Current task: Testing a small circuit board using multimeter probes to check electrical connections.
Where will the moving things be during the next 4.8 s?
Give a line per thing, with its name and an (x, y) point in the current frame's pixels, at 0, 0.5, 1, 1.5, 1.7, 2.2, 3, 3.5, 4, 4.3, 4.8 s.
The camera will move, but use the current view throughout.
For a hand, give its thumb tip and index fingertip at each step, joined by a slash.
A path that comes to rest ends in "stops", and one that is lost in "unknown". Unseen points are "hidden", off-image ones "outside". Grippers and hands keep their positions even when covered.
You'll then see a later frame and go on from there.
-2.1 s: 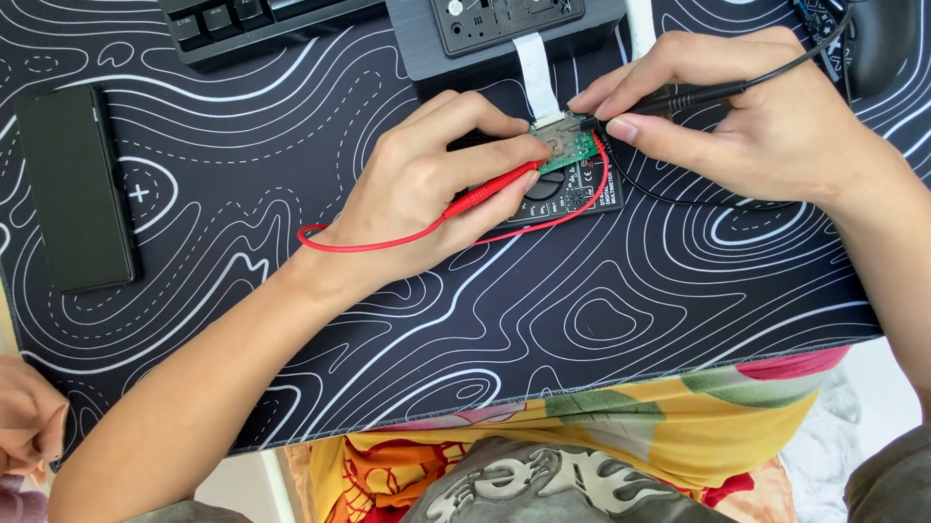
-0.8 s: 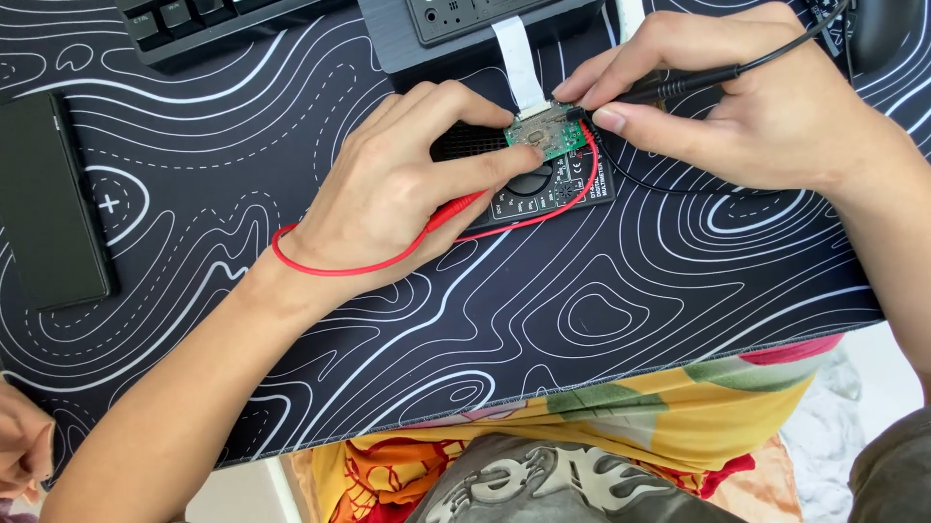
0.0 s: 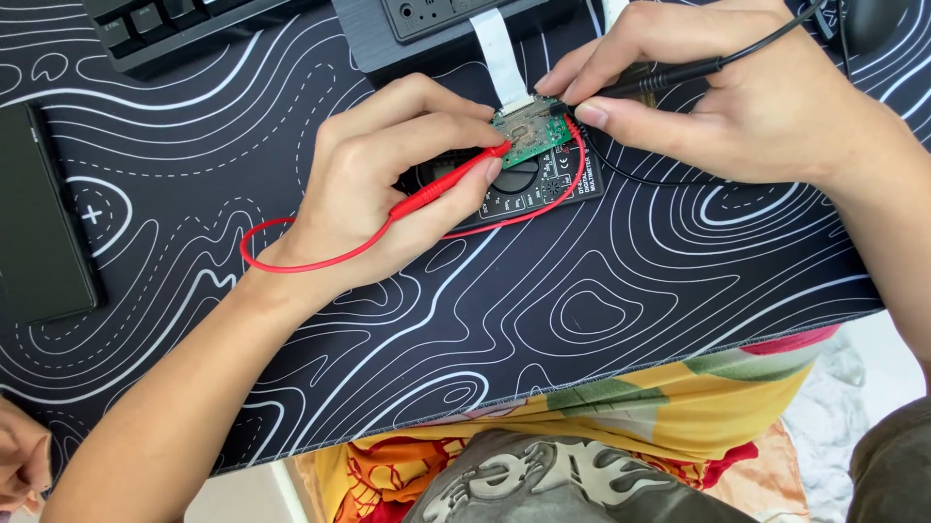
right hand: (582, 114)/(576, 101) (579, 112)/(578, 99) (579, 110)/(578, 97) (582, 113)/(575, 94) (584, 115)/(576, 97) (584, 136)/(575, 106) (586, 133)/(573, 98) stops

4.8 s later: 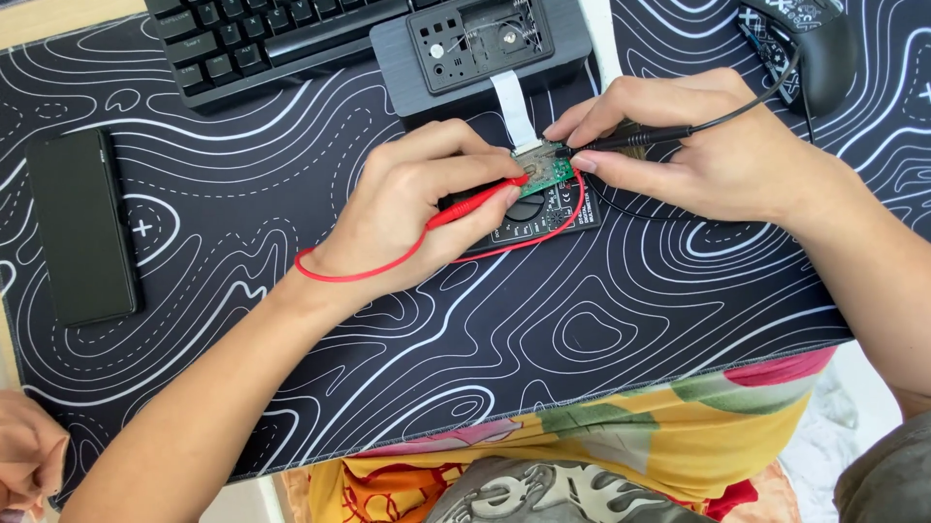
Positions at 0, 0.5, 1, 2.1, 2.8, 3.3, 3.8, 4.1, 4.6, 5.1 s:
black multimeter probe: (627, 139) (626, 140) (627, 137) (626, 140) (626, 140) (626, 140) (616, 147) (609, 132) (615, 134) (620, 167)
right hand: (581, 167)/(580, 147) (582, 168)/(578, 147) (582, 167)/(578, 148) (581, 166)/(577, 147) (579, 164)/(579, 146) (577, 167)/(574, 146) (561, 170)/(566, 154) (555, 152)/(563, 143) (558, 154)/(570, 146) (565, 177)/(568, 165)

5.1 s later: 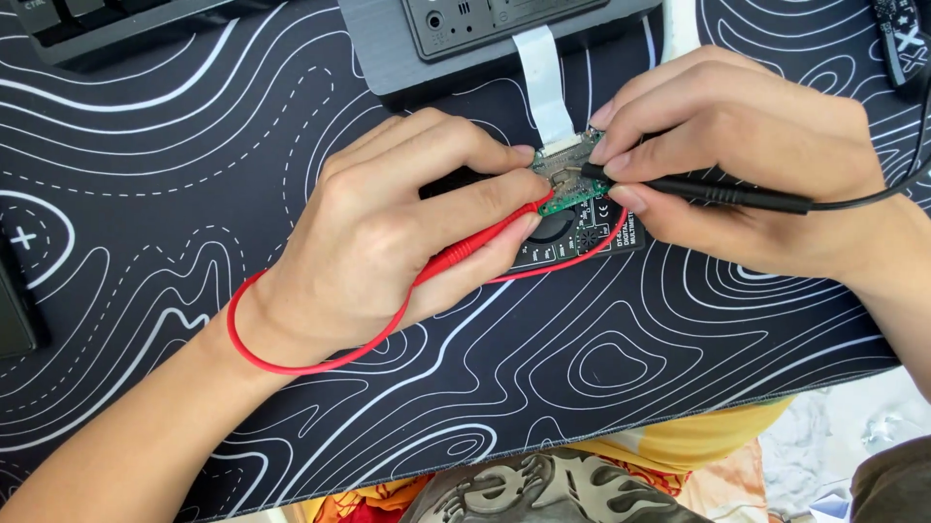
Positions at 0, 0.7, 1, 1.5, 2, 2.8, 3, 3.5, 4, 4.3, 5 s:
red multimeter probe: (480, 240) (480, 239) (482, 238) (480, 238) (481, 238) (482, 238) (483, 238) (482, 238) (481, 231) (447, 198) (499, 280)
black multimeter probe: (695, 190) (692, 190) (703, 189) (694, 187) (702, 188) (684, 197) (703, 196) (701, 192) (697, 198) (699, 196) (722, 195)
small green circuit board: (570, 174) (570, 175) (575, 173) (572, 174) (577, 175) (575, 175) (580, 175) (582, 177) (583, 180) (575, 181) (622, 185)
left hand: (537, 207)/(543, 187) (537, 206)/(543, 188) (538, 207)/(546, 186) (538, 207)/(544, 187) (542, 206)/(547, 186) (541, 206)/(548, 186) (542, 206)/(547, 186) (541, 208)/(551, 186) (541, 211)/(553, 184) (526, 182)/(541, 167) (588, 248)/(602, 248)
right hand: (612, 193)/(617, 177) (611, 192)/(615, 183) (614, 191)/(625, 181) (611, 193)/(621, 178) (618, 193)/(621, 183) (612, 198)/(611, 185) (621, 200)/(622, 188) (621, 198)/(624, 187) (609, 195)/(627, 190) (608, 199)/(618, 180) (631, 249)/(637, 210)

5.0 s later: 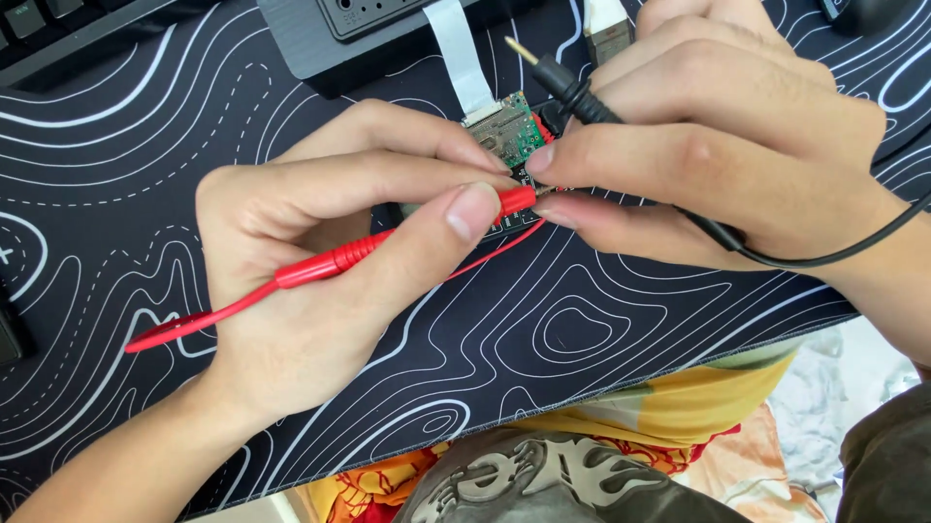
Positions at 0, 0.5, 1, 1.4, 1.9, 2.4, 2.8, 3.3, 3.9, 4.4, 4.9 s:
red multimeter probe: (400, 238) (414, 249) (426, 259) (411, 218) (412, 212) (404, 208) (405, 209) stops
black multimeter probe: (618, 138) (603, 146) (590, 143) (656, 82) hidden hidden hidden hidden hidden hidden hidden
small green circuit board: (505, 134) (505, 134) (505, 134) (511, 137) (504, 141) (499, 146) stops
black patterned computer mouse: (867, 10) (867, 10) (867, 10) outside outside outside outside outside outside outside outside
left hand: (483, 200)/(498, 199) (507, 222)/(510, 200) (499, 239)/(533, 212) (475, 187)/(482, 170) (468, 184)/(481, 170) (461, 185)/(472, 168) (462, 187)/(472, 170) (460, 188)/(475, 172) (461, 190)/(474, 172) (464, 191)/(473, 181) (464, 187)/(476, 173)
right hand: (544, 203)/(542, 163) (572, 220)/(552, 183) (556, 200)/(551, 181) (589, 79)/(553, 50) unknown

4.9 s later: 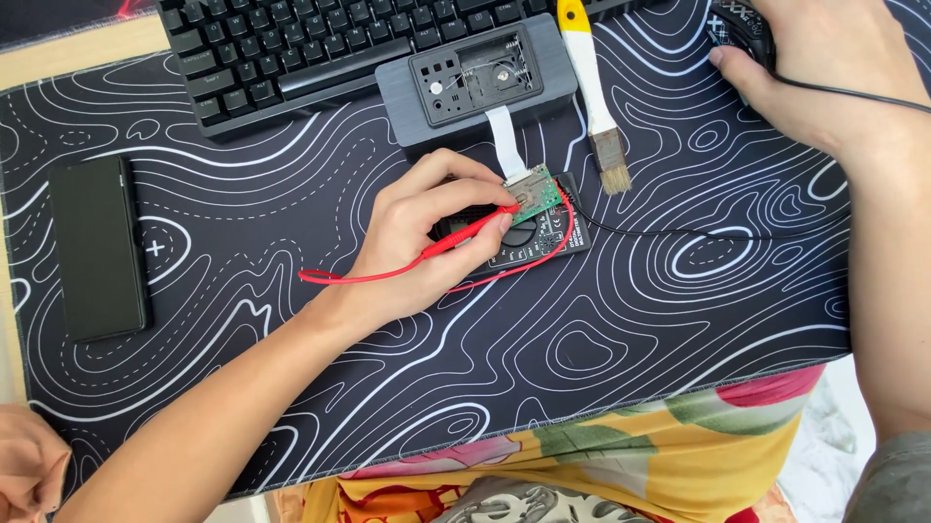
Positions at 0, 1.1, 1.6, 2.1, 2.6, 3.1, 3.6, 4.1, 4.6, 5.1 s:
black multimeter probe: hidden (722, 42) (719, 0) outside outside outside outside outside (728, 13) (727, 38)
black patterned computer mouse: (743, 35) hidden (741, 28) (717, 36) (715, 39) (724, 41) (724, 50) (708, 44) (722, 46) (746, 70)
right hand: (725, 55)/(734, 0) (690, 46)/(691, 6) (702, 39)/outside (698, 56)/outside (699, 52)/outside (713, 59)/(708, 1) (711, 69)/(709, 14) (695, 55)/outside (708, 61)/(710, 4) (691, 35)/(684, 21)

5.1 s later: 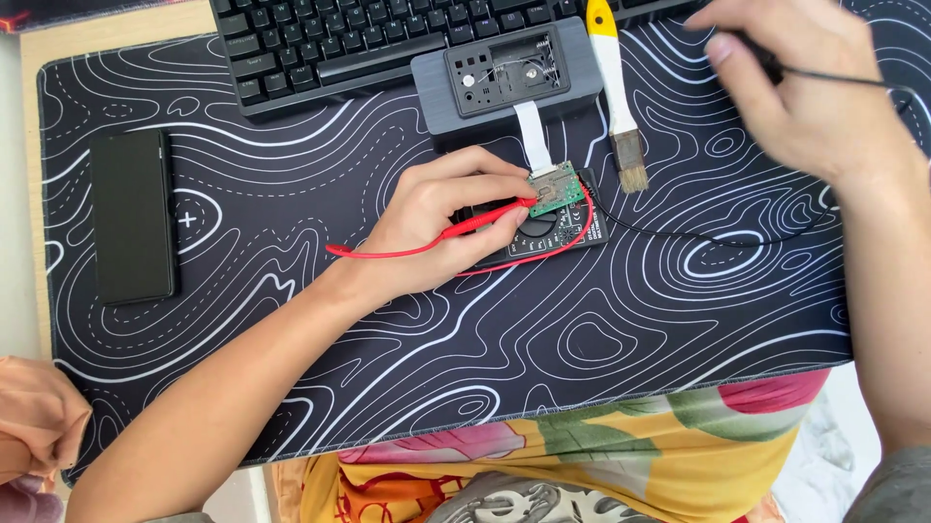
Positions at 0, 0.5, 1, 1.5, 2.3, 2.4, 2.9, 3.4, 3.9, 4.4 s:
black multimeter probe: (749, 48) (631, 145) (628, 166) (630, 162) (614, 169) (611, 170) (615, 169) hidden hidden hidden
black patterned computer mouse: (759, 61) (759, 61) (759, 61) (759, 61) (759, 61) (759, 61) (759, 61) (766, 43) (688, 84) (686, 79)
right hand: (715, 44)/(708, 31) (609, 165)/(596, 149) (598, 187)/(578, 173) (602, 180)/(583, 168) (591, 187)/(573, 171) (588, 188)/(571, 172) (595, 185)/(575, 172) (744, 74)/(786, 13) (674, 103)/(678, 46) (665, 95)/(684, 36)

